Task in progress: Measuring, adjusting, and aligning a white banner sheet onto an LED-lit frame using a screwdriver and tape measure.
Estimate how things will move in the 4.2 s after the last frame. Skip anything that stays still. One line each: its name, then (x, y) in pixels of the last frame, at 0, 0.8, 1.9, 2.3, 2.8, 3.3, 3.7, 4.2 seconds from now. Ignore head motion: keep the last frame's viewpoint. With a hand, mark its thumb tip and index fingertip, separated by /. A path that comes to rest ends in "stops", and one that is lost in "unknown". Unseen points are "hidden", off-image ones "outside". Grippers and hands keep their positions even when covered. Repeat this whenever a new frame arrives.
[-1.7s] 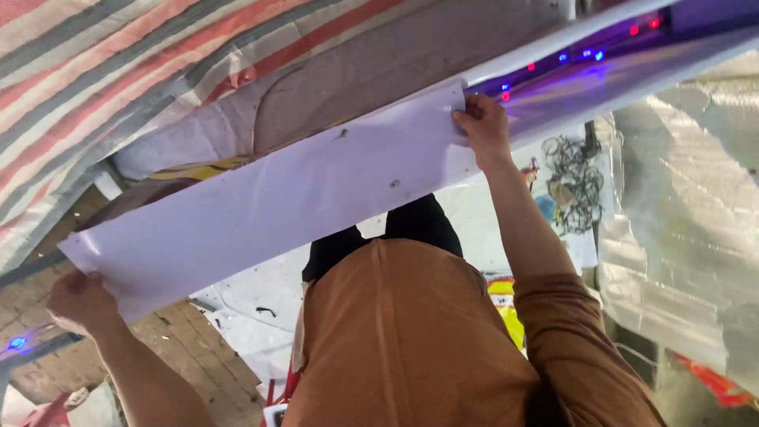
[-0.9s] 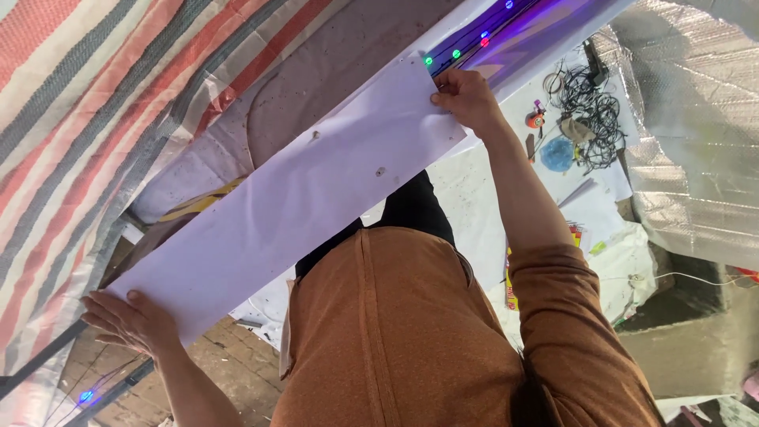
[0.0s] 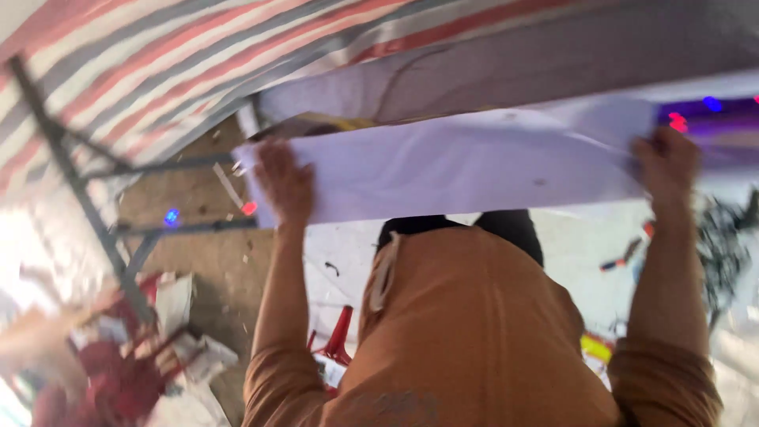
long white banner sheet: (451, 165) (434, 169) (424, 173) (423, 175) (432, 163) stops
left hand: (307, 167)/(283, 141) (300, 167)/(263, 146) (293, 169)/(262, 152) (294, 171)/(263, 156) (304, 162)/(266, 143) (307, 153)/(269, 138) (308, 154)/(272, 138) (240, 172)/(213, 157)
right hand: (640, 144)/(642, 139) (639, 162)/(641, 159) (618, 148)/(621, 140) (614, 147)/(619, 139) (627, 138)/(632, 129) (639, 135)/(640, 130) stops

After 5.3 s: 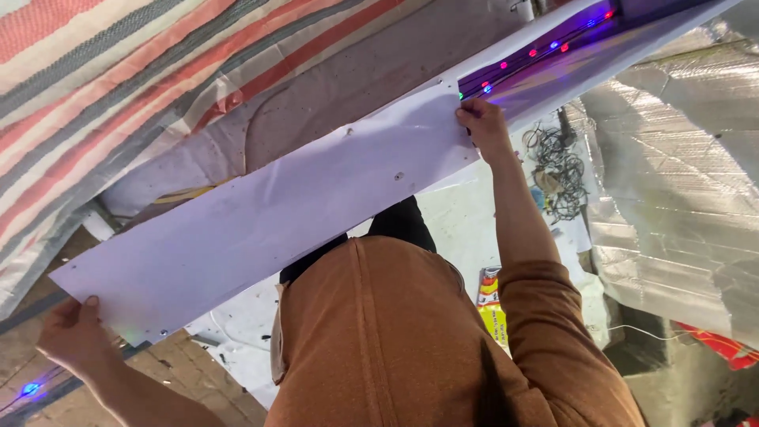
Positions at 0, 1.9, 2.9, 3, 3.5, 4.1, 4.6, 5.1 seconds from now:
long white banner sheet: (279, 211) (253, 153) (461, 58) (487, 64) (574, 65) (503, 106) (372, 142) (354, 150)
left hand: (88, 303)/(78, 297) outside (333, 259)/(269, 201) (363, 271)/(306, 196) (411, 221)/(405, 203) (242, 221)/(242, 216) (166, 251)/(162, 247) (153, 255)/(147, 253)
right hand: (460, 115)/(458, 107) (507, 61)/(507, 58) (544, 56)/(534, 54) (585, 49)/(583, 43) (642, 66)/(639, 85) (588, 106)/(593, 96) (461, 126)/(458, 120) (453, 129)/(451, 125)

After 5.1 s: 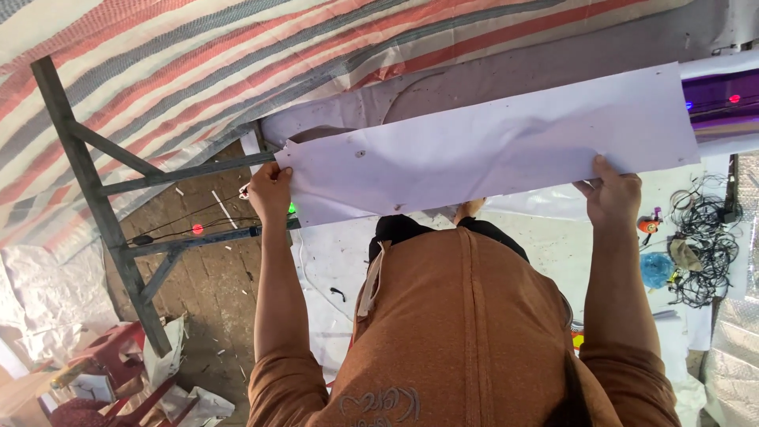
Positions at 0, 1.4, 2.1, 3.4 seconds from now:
long white banner sheet: (489, 147) (464, 163) (468, 171) (623, 259)
left hand: (287, 173)/(282, 170) (334, 199)/(314, 173) (275, 185)/(233, 165) (388, 166)/(393, 151)
right hand: (603, 162)/(601, 157) (611, 176)/(605, 185) (610, 181)/(606, 194) (716, 327)/(717, 325)

